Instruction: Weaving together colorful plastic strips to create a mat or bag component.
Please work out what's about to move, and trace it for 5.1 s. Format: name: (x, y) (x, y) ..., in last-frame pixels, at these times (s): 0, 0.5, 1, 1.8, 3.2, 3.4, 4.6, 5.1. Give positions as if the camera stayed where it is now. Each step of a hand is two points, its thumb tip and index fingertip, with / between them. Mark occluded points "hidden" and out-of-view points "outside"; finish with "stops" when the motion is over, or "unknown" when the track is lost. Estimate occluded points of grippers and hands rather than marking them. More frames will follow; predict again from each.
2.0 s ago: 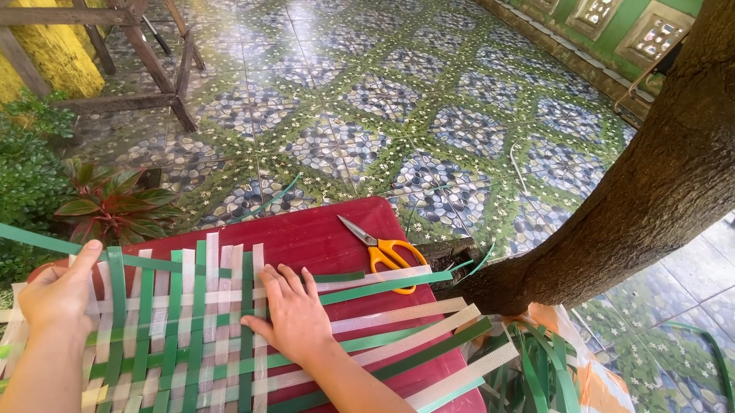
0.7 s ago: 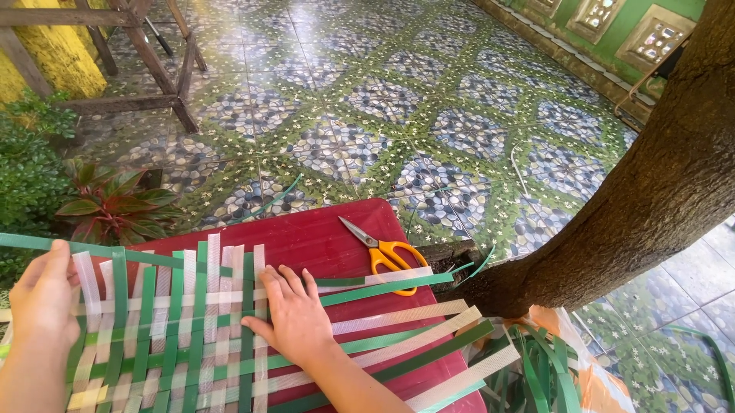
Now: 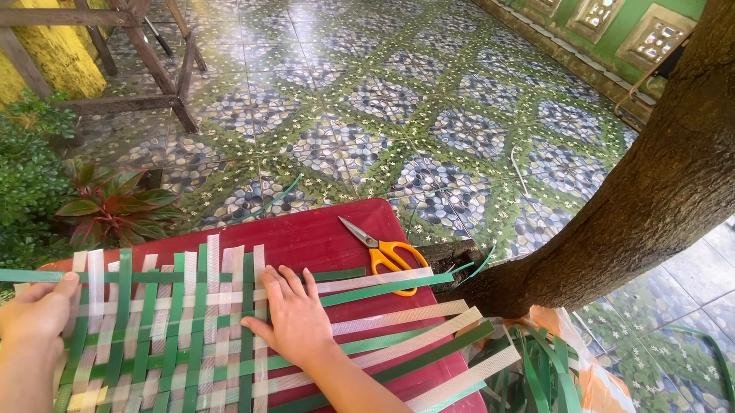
left hand: (71, 275)/(72, 285) (77, 278)/(66, 293) (72, 276)/(65, 291) (69, 260)/(49, 284) (35, 268)/(47, 275) (39, 280)/(32, 289) (21, 285)/(21, 306) (181, 318)/(152, 280)

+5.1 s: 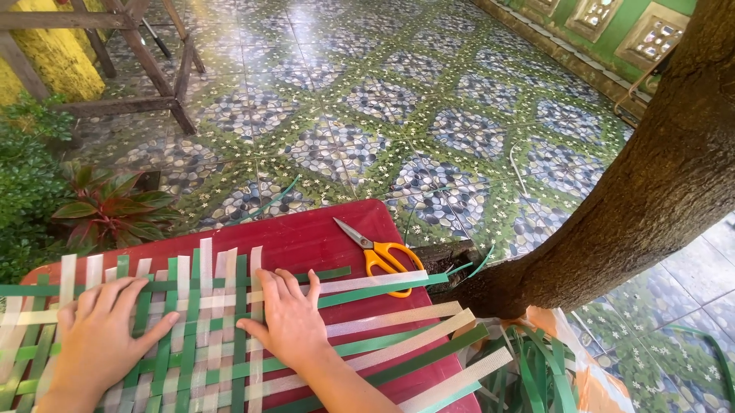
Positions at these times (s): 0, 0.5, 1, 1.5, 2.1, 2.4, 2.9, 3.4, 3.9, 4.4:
dark green plastic strip: (160, 286) (158, 295) (157, 299) (157, 295) (160, 297) stops
left hand: (175, 320)/(146, 282) (178, 328)/(154, 292) (179, 327)/(155, 294) (179, 325)/(154, 286) (205, 318)/(164, 283) (204, 314)/(171, 294) (200, 316)/(174, 295) (200, 316)/(174, 294) (201, 314)/(175, 297) (184, 307)/(169, 288)
right hand: (238, 322)/(259, 274) (239, 323)/(258, 283) (239, 324)/(259, 288) (237, 323)/(258, 278) (233, 325)/(260, 279) (233, 325)/(259, 285) (232, 325)/(257, 279) (233, 325)/(257, 280) (232, 325)/(258, 281) (249, 288)/(259, 277)

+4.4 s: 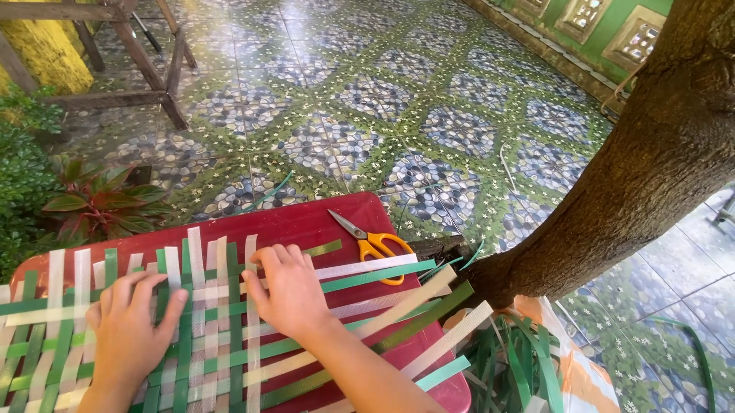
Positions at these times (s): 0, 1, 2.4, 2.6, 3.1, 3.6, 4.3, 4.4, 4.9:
dark green plastic strip: (161, 286) (144, 289) stops
left hand: (181, 296)/(166, 278) (209, 335)/(204, 292) (208, 336)/(209, 293) (207, 336)/(209, 293) (209, 337)/(209, 293) (210, 338)/(210, 294) (196, 333)/(197, 287) (207, 332)/(202, 287) (253, 385)/(238, 330)
right hand: (247, 276)/(257, 266) (259, 327)/(265, 297) (250, 360)/(257, 318) (254, 400)/(267, 337) (259, 395)/(264, 344) (254, 399)/(257, 353) outside/(257, 390) outside/(266, 395) outside/(268, 399)

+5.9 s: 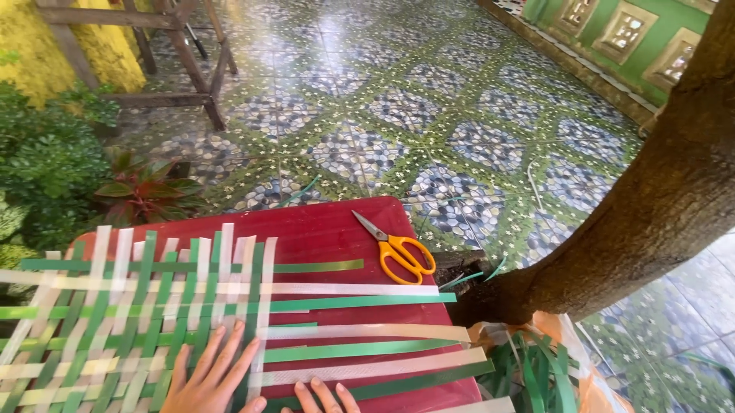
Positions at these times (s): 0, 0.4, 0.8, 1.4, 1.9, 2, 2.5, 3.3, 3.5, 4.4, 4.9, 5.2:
dark green plastic strip: (186, 267) (186, 267) (186, 267) (187, 264) (195, 266) (197, 267) (192, 272) (192, 274) (191, 273) (186, 268) (171, 268) (172, 268)
left hand: (273, 396)/(260, 336) (274, 399)/(260, 339) (262, 363)/(253, 326) (272, 303)/(257, 265) (272, 304)/(251, 265) (273, 305)/(252, 266) (272, 303)/(251, 272) stops
right hand: (286, 405)/(294, 390) outside/(289, 397) (256, 357)/(249, 316) (293, 271)/(299, 269) (303, 263)/(311, 279) (305, 265)/(313, 280) (303, 265)/(313, 276) (292, 277)/(298, 274) (283, 285)/(285, 278) (315, 262)/(315, 270) (275, 266)/(278, 276) (276, 270)/(274, 275)

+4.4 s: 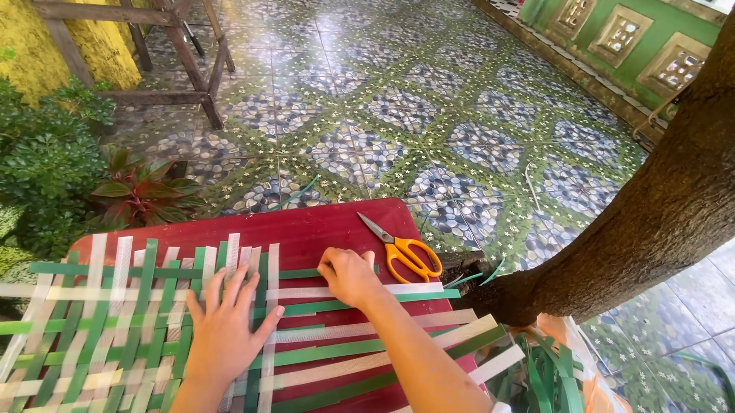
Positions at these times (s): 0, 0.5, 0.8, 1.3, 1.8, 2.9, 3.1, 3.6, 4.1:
dark green plastic strip: (195, 273) (179, 274) stops
left hand: (281, 310)/(258, 278) (278, 308)/(258, 278) (280, 307)/(257, 278) (280, 309)/(256, 279) (280, 309)/(256, 280) (244, 305)/(246, 276) (243, 314)/(247, 279) (272, 389)/(260, 331) (261, 386)/(258, 323)
right hand: (322, 266)/(322, 274) (282, 270)/(285, 280) (283, 274)/(280, 279) (292, 272)/(297, 274) (276, 279)/(282, 279) outside/(344, 391) outside/(343, 398) outside/(339, 402) outside/(331, 402)

